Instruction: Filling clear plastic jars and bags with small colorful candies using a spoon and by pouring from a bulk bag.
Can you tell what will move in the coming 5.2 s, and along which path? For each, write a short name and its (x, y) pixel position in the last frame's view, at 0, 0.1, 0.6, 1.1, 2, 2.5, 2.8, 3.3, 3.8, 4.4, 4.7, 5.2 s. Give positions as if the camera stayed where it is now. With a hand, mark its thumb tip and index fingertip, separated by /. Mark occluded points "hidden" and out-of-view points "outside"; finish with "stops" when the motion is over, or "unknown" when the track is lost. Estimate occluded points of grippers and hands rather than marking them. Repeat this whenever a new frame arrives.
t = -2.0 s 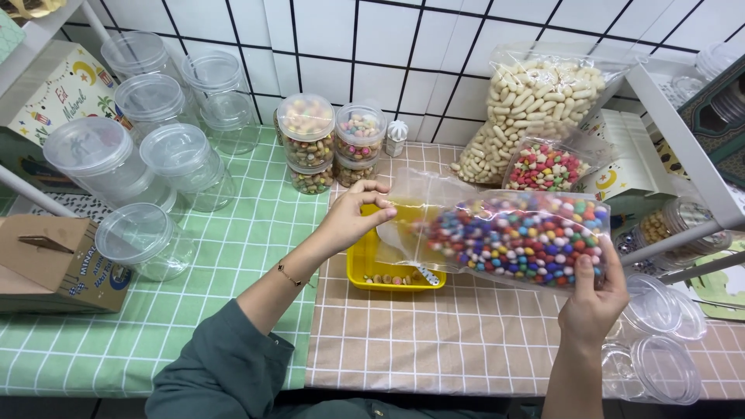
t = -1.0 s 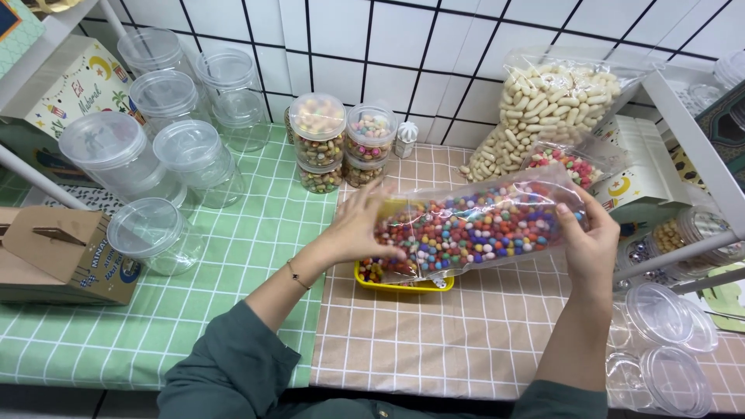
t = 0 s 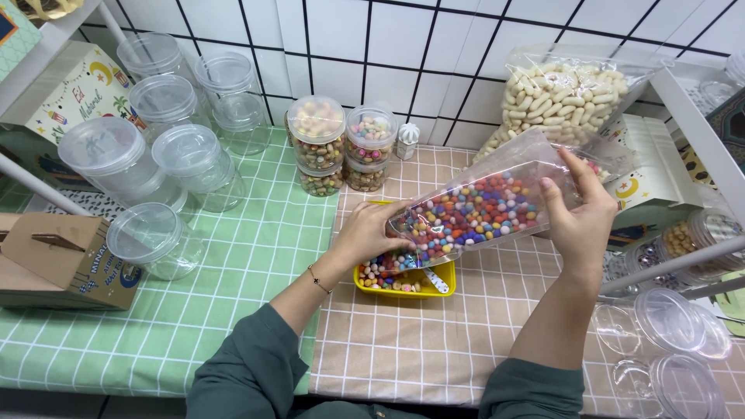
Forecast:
clear zip bag for multicolored round candies: (477, 206) (475, 206) (475, 197) (481, 185) (475, 179) (462, 180) (442, 161) (452, 169) (445, 155) (433, 149) (444, 154) (436, 148)
left hand: (416, 249)/(414, 201) (414, 244)/(413, 201) (407, 218)/(400, 198) (417, 234)/(410, 198) (416, 253)/(406, 199) (413, 247)/(399, 184) (407, 231)/(392, 182) (408, 240)/(408, 197) (406, 230)/(402, 191) (402, 237)/(397, 190) stops
right hand: (545, 179)/(562, 150) (546, 175)/(562, 150) (545, 180)/(599, 147) (546, 167)/(615, 135) (472, 226)/(487, 161) (452, 221)/(467, 166) (459, 215)/(474, 157) (449, 239)/(460, 169) (458, 219)/(446, 207) (449, 221)/(435, 200) (449, 245)/(443, 199) (455, 214)/(454, 169)

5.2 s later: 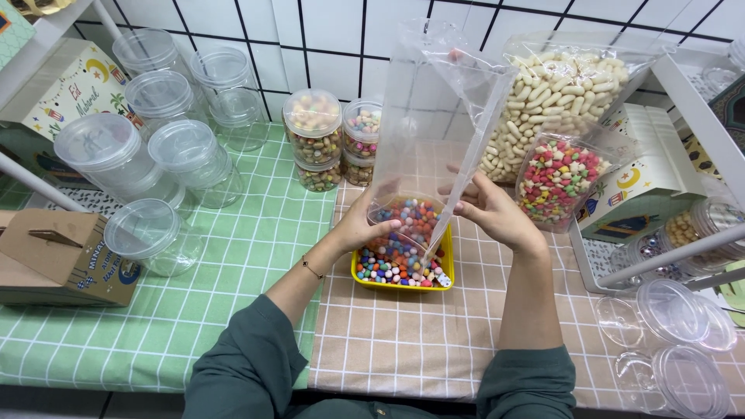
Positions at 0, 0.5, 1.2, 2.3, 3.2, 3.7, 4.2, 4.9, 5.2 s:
clear zip bag for multicolored round candies: (433, 140) (437, 147) (419, 134) (527, 174) (449, 149) (413, 173) (421, 173) (505, 196) (506, 192)
left hand: (402, 228)/(398, 184) (402, 228)/(398, 194) (395, 222)/(390, 171) (421, 235)/(418, 181) (300, 135)/(341, 134) (297, 130)/(328, 134) (330, 147)/(328, 136) (416, 261)/(400, 166) (416, 245)/(405, 167)
right hand: (453, 206)/(452, 160) (451, 206)/(445, 178) (445, 206)/(448, 161) (656, 231)/(701, 152) (572, 185)/(564, 141) (525, 173)/(510, 174) (511, 168)/(497, 162) (588, 184)/(590, 172) (587, 179)/(589, 168)

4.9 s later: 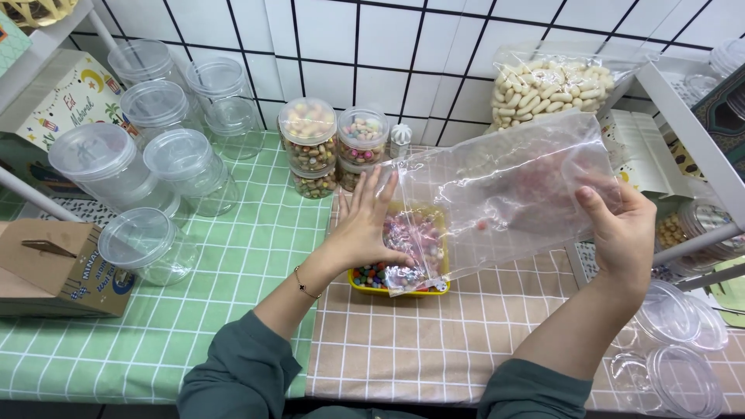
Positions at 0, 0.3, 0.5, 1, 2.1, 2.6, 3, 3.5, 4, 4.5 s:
clear zip bag for multicolored round candies: (498, 200) (499, 196) (500, 198) (431, 176) (411, 111) (447, 155) (413, 187) (419, 198) (424, 213) (433, 233)
left hand: (412, 266)/(395, 172) (412, 250)/(400, 173) (411, 244)/(397, 174) (350, 177)/(348, 142) (407, 216)/(409, 233) (399, 260)/(410, 262) (381, 200)/(401, 194) (375, 191)/(404, 189) (384, 210)/(414, 203) (393, 208)/(403, 212)
right hand: (578, 188)/(580, 176) (576, 182)/(579, 172) (581, 182)/(584, 179) (596, 170)/(525, 176) (498, 172)/(503, 176) (495, 185)/(486, 175) (464, 209)/(463, 206) (476, 202)/(473, 204) (487, 178)/(481, 181) (492, 176)/(480, 183)

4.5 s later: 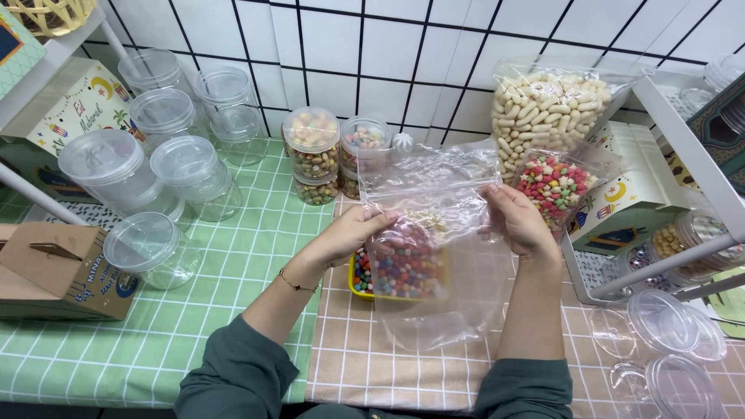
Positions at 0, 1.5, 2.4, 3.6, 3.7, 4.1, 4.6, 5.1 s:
clear zip bag for multicolored round candies: (434, 242) (446, 271) (426, 308) (501, 255) (525, 243) (580, 213) (552, 207) (558, 200)
left hand: (395, 216)/(405, 220) (404, 231)/(406, 217) (401, 242)/(399, 181) (395, 208)/(387, 170) (397, 214)/(397, 185) (393, 214)/(390, 192) (374, 214)/(370, 195) (360, 260)/(357, 227)
right hand: (492, 186)/(481, 193) (473, 208)/(477, 214) (446, 244)/(443, 245) (552, 232)/(547, 231) (590, 223)/(590, 217) (657, 206)/(661, 194) (514, 185)/(601, 155) (504, 204)/(563, 153)

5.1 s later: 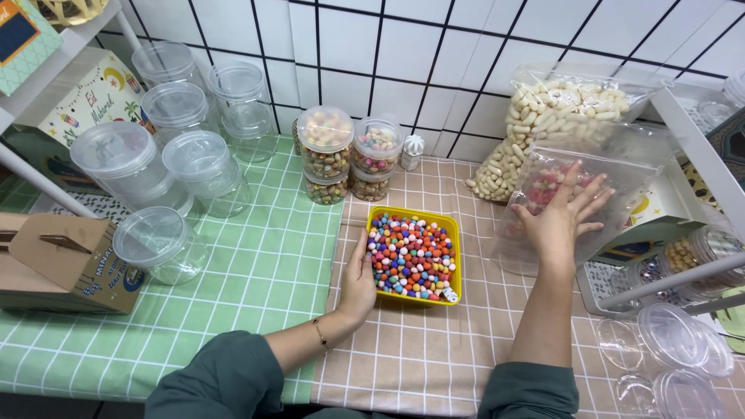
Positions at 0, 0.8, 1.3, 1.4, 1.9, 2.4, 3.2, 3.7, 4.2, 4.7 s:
yellow square plastic tub: (412, 256) (421, 254) (421, 256) (419, 253) (430, 216) (436, 234) (438, 231) (423, 226) stops
left hand: (369, 263)/(367, 230) (381, 274)/(361, 233) (409, 394)/(439, 362) (409, 401)/(438, 368) (432, 410)/(457, 370) outside/(470, 418) (377, 288)/(363, 261) (430, 416)/(458, 371) (434, 410)/(459, 379) (435, 411)/(453, 367)
right hand: (515, 212)/(579, 162) (462, 232)/(454, 217) (460, 242)/(450, 245) (461, 241)/(453, 247) (472, 207)/(464, 213) (474, 222)/(468, 209) (473, 221)/(469, 217) (461, 216)/(459, 212) (484, 208)/(482, 201) (489, 264)/(488, 248)

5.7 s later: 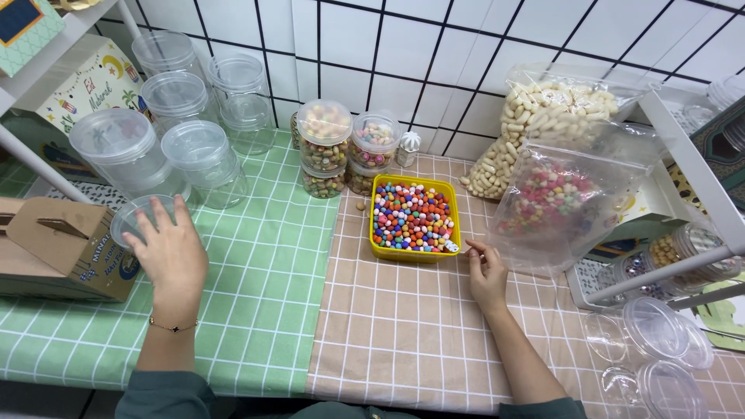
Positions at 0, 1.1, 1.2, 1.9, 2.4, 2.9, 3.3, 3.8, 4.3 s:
empty clear plastic jar: (161, 235) (412, 228) (416, 224) (414, 229) (396, 212) (427, 220) (467, 220) (456, 213) (452, 212)
round clear plastic jar lid: (145, 222) (388, 194) (395, 191) (374, 226) (351, 215) (331, 201) (344, 217) (336, 221) (336, 221)
left hand: (191, 242)/(178, 200) (396, 218)/(413, 167) (402, 215)/(421, 166) (386, 248)/(380, 201) (354, 179)/(343, 215) (333, 220)/(324, 169) (330, 219)/(331, 196) (365, 220)/(367, 203) (361, 211)/(364, 205)
right hand: (472, 251)/(466, 242) (419, 202)/(406, 180) (411, 213)/(404, 162) (394, 275)/(400, 182) (384, 237)/(365, 200) (412, 242)/(434, 171) (456, 241)/(486, 177) (448, 237)/(480, 173) (442, 236)/(472, 172)

